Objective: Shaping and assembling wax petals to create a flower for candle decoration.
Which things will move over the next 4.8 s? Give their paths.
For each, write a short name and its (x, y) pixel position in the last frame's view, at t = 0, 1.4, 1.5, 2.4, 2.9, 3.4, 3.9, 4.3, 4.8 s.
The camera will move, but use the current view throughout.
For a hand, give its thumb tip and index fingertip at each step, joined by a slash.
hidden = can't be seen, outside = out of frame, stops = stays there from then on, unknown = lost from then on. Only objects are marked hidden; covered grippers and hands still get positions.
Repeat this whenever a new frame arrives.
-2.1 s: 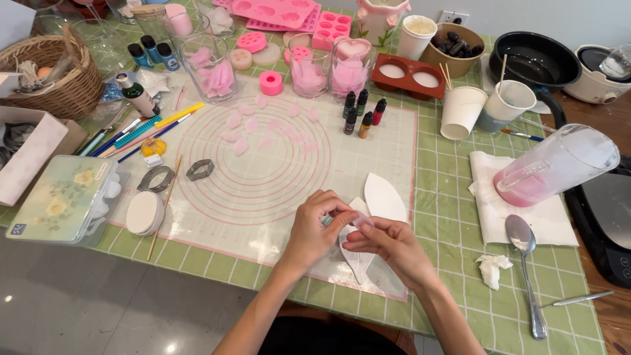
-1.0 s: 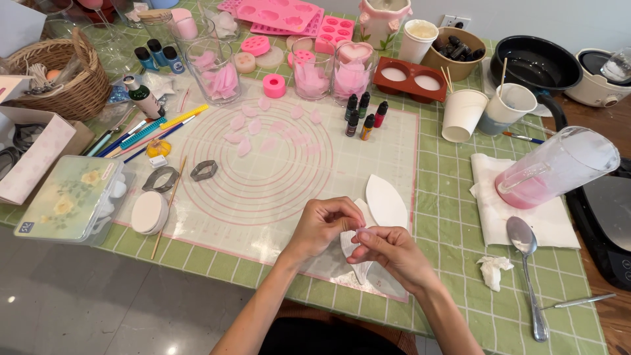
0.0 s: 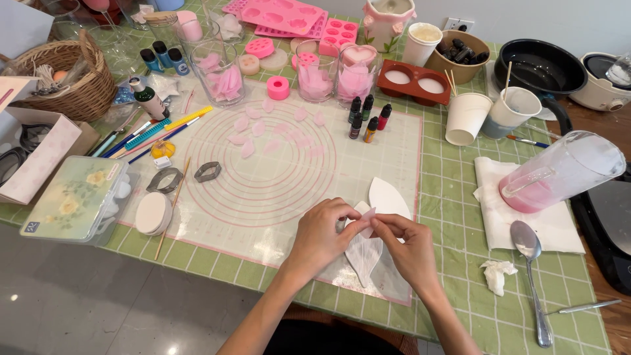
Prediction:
teal ball-tip modelling tool: hidden (322, 238) (322, 238) (322, 238) (322, 238) (322, 238) (330, 234) (320, 239) (306, 226)
white leaf-shaped veiner top half: (389, 201) (389, 201) (389, 201) (389, 201) (389, 201) (389, 201) (396, 215) (374, 223) (369, 239)
pale pink wax petal: (368, 216) hidden hidden hidden (237, 156) stops
pale pink wax petal: (271, 147) hidden hidden hidden hidden (368, 257) (367, 265) (367, 265) hidden
left hand: (364, 224)/(356, 223) (263, 143)/(267, 139) (270, 145)/(275, 138) (273, 143)/(277, 141) (366, 238)/(368, 233) (359, 283)/(366, 273) (335, 242)/(337, 227) (352, 228)/(352, 218) (356, 225)/(354, 213)
right hand: (377, 225)/(372, 218) (384, 233)/(376, 226) (385, 233)/(376, 227) (384, 233)/(376, 229) (419, 222)/(415, 213) (399, 260)/(403, 235) (408, 248)/(408, 230) (380, 258)/(382, 246) (369, 281)/(371, 268)

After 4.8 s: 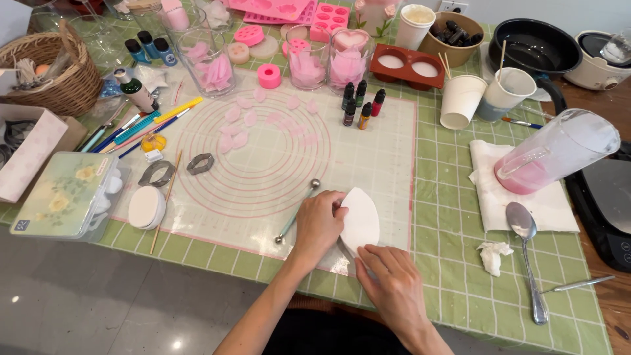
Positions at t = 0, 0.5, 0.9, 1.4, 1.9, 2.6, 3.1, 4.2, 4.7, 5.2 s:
teal ball-tip modelling tool: (297, 212) (284, 204) stops
white leaf-shaped veiner bottom half: (346, 250) (346, 250) (346, 250) hidden hidden hidden (354, 238) (360, 238) (362, 233) (357, 232)
left hand: (347, 210)/(344, 198) (347, 207)/(347, 195) (351, 242)/(356, 239) (355, 261)/(350, 256) (357, 264)/(359, 247) (354, 246)/(360, 240) (351, 245)/(365, 235) (347, 236)/(353, 237) (361, 243)/(362, 236) (358, 247)/(358, 228)
right hand: (360, 263)/(362, 251) (355, 268)/(363, 253) (386, 260)/(374, 240) (380, 266)/(372, 254) (376, 256)/(373, 244) (374, 247)/(372, 237) (380, 256)/(372, 236) (378, 243)/(375, 234) (379, 242)/(377, 234) (373, 243)/(377, 233)

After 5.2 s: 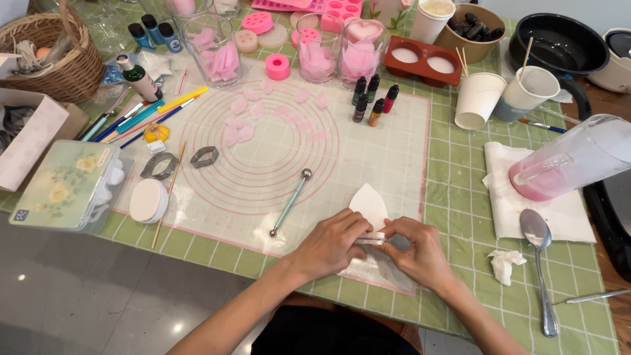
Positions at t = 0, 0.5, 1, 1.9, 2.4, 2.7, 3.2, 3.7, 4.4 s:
left hand: (365, 250)/(366, 231) (360, 240)/(368, 235) (357, 242)/(363, 225) (356, 238)/(359, 226) (363, 239)/(358, 232) (362, 236)/(359, 232) (361, 236)/(361, 226) (367, 235)/(370, 224) (351, 230)/(360, 228)
right hand: (381, 245)/(385, 235) (385, 246)/(379, 232) (387, 239)/(381, 229) (387, 237)/(378, 224) (393, 234)/(379, 222) (393, 233)/(383, 221) (387, 238)/(378, 220) (386, 235)/(375, 217) (382, 245)/(377, 222)

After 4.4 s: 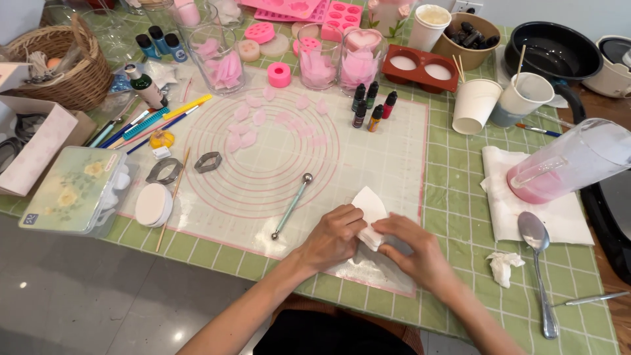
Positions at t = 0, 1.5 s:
left hand: (352, 233)/(361, 231) (368, 247)/(358, 239)
right hand: (383, 248)/(377, 225) (395, 245)/(372, 252)

